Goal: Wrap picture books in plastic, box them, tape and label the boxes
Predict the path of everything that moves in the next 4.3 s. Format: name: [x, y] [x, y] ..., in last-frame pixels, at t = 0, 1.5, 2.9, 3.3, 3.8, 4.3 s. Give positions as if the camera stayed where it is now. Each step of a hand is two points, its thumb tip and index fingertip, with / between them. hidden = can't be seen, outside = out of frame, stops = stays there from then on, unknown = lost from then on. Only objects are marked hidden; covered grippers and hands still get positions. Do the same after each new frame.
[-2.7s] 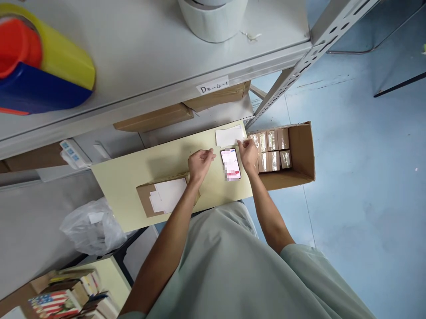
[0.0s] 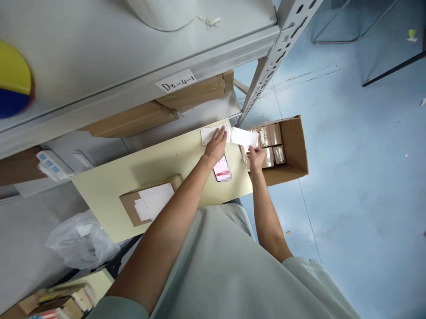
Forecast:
white shipping label: [244, 137] [69, 284] outside outside outside outside
left hand: [222, 147]/[229, 131] outside/[54, 317] outside outside outside outside
right hand: [250, 145]/[249, 150] [72, 303]/[107, 287] outside outside outside outside

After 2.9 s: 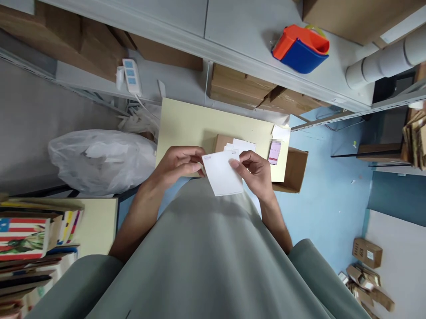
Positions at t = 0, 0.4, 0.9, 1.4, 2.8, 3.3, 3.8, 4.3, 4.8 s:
white shipping label: [223, 173] [251, 167] [275, 160] [280, 166] [209, 165] [190, 159] [175, 150] [132, 121] [185, 137]
translucent label backing paper: hidden hidden hidden hidden hidden hidden [156, 131] [104, 108] hidden
left hand: [205, 166]/[207, 168] [244, 183]/[236, 183] [262, 188]/[255, 191] [266, 192]/[260, 196] [196, 176]/[196, 178] [182, 172]/[193, 162] [144, 132]/[143, 135] [90, 96]/[98, 101] [170, 135]/[175, 140]
right hand: [230, 161]/[236, 169] [262, 153]/[263, 162] [293, 148]/[285, 157] [298, 152]/[288, 161] [225, 178]/[227, 185] [195, 168]/[202, 175] [191, 160]/[200, 169] [139, 120]/[155, 131] [191, 143]/[199, 150]

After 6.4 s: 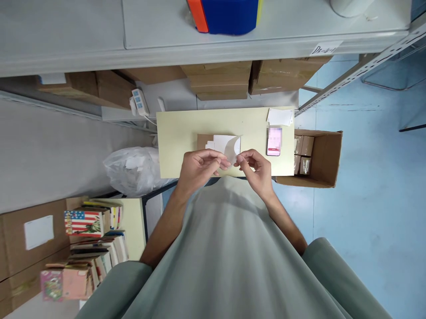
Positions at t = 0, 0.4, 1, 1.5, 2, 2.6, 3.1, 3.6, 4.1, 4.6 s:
white shipping label: [232, 151] [236, 154] [233, 154] [225, 150] [217, 149] [215, 148] [213, 152] [211, 157] [209, 161] [213, 165]
left hand: [225, 158]/[226, 161] [235, 159]/[232, 165] [230, 162]/[230, 165] [224, 157]/[224, 163] [213, 158]/[217, 157] [206, 154]/[212, 153] [206, 164]/[209, 144] [201, 162]/[203, 149] [202, 166]/[205, 167] [218, 174]/[206, 166]
right hand: [237, 156]/[238, 161] [243, 159]/[243, 163] [240, 159]/[241, 163] [231, 156]/[233, 161] [222, 152]/[226, 157] [219, 150]/[225, 157] [217, 155]/[223, 160] [215, 160]/[221, 165] [214, 165]/[219, 169] [217, 162]/[220, 166]

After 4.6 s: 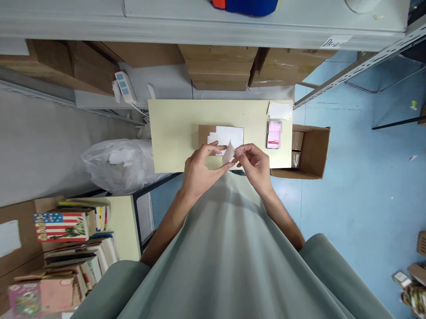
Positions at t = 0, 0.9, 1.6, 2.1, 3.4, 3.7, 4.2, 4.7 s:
white shipping label: [229, 153] [221, 145] [220, 153] [221, 143] [225, 143] stops
left hand: [233, 162]/[220, 155] [203, 140]/[200, 145] [210, 151]/[206, 154] [208, 140]/[208, 143] stops
right hand: [235, 149]/[235, 154] [238, 147]/[241, 151] [234, 153]/[236, 158] [233, 140]/[235, 147] [235, 150]/[238, 151] [232, 137]/[233, 140] [217, 136]/[218, 140] [212, 143]/[216, 145]

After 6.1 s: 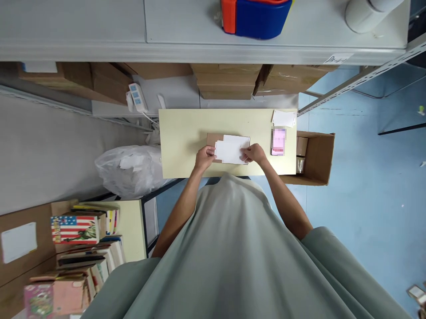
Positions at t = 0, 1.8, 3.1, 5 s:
small brown cardboard box: [228, 149] [233, 156] [304, 201] [293, 156]
right hand: [242, 150]/[244, 157] [249, 170]/[249, 161] [323, 210]/[313, 206] [294, 154]/[289, 156]

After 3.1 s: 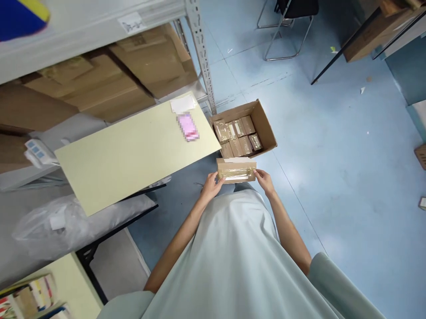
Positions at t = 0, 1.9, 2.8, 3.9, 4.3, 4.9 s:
small brown cardboard box: [236, 170] [233, 136] hidden hidden hidden hidden
left hand: [226, 176]/[221, 172] [238, 134]/[235, 131] [180, 185]/[189, 180] outside outside outside
right hand: [253, 169]/[252, 171] [234, 134]/[231, 137] [193, 170]/[192, 166] outside outside outside

